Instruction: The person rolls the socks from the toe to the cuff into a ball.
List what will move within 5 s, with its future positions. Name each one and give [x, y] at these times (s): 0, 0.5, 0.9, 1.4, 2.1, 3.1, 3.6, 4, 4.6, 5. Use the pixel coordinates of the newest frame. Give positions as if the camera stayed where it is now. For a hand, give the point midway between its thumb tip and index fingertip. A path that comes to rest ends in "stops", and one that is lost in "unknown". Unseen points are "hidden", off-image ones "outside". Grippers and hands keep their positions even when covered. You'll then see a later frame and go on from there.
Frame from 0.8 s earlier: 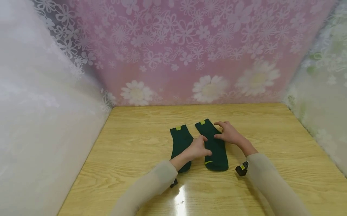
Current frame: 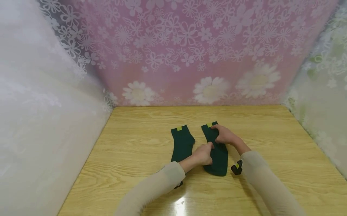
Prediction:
dark green sock with yellow tab: [217, 149] [215, 147] [215, 145] [215, 145] [206, 143] [183, 147] [181, 148] stops
left hand: [216, 155] [215, 153] [218, 154] [217, 154] [208, 151] [186, 156] [184, 158] stops
right hand: [218, 134] [219, 132] [221, 131] [222, 130] [212, 128] [190, 131] [187, 132] stops

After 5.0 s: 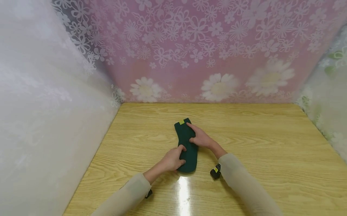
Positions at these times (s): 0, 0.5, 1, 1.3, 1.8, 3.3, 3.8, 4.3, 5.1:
left hand: [190, 155] [190, 157] [190, 156] [191, 157] [192, 163] [187, 172] [187, 173] [187, 170] [189, 169]
right hand: [192, 131] [192, 131] [192, 130] [193, 130] [193, 130] [197, 173] [197, 177] [196, 175] [196, 171]

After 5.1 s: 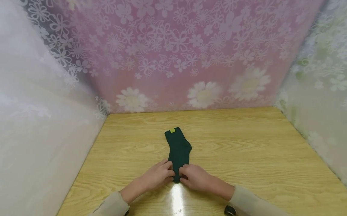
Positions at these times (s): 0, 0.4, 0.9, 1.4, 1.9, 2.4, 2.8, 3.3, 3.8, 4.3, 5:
dark green sock with yellow tab: [179, 153] [178, 153] [178, 152] [177, 151] [177, 151] [177, 150] [177, 150] [177, 148] [177, 146] stops
dark green sock with yellow tab: [177, 178] [176, 177] [176, 177] [176, 175] [176, 173] [176, 172] [176, 170] [177, 168] [177, 164] stops
left hand: [177, 178] [177, 176] [177, 175] [177, 175] [178, 173] [178, 173] [178, 169] [177, 169] [178, 164] stops
right hand: [184, 179] [183, 181] [182, 176] [182, 175] [182, 173] [183, 171] [184, 171] [182, 168] [184, 167] stops

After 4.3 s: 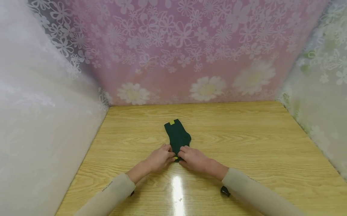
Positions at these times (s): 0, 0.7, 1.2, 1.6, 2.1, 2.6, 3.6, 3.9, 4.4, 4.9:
dark green sock with yellow tab: [177, 158] [176, 157] [176, 153] stops
left hand: [179, 159] [178, 157] [178, 155] [177, 153] stops
right hand: [183, 160] [184, 160] [183, 154] [184, 155] [183, 151] [184, 150] [184, 150] [185, 151] [184, 153] [183, 154]

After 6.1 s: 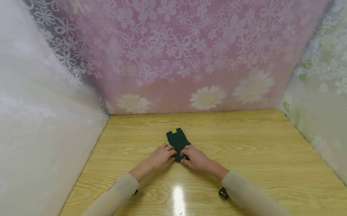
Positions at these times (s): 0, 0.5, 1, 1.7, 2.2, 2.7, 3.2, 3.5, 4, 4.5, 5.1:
right hand: [184, 158] [185, 159] [186, 158] [187, 155] [186, 152] [186, 152] [188, 156] [189, 154] stops

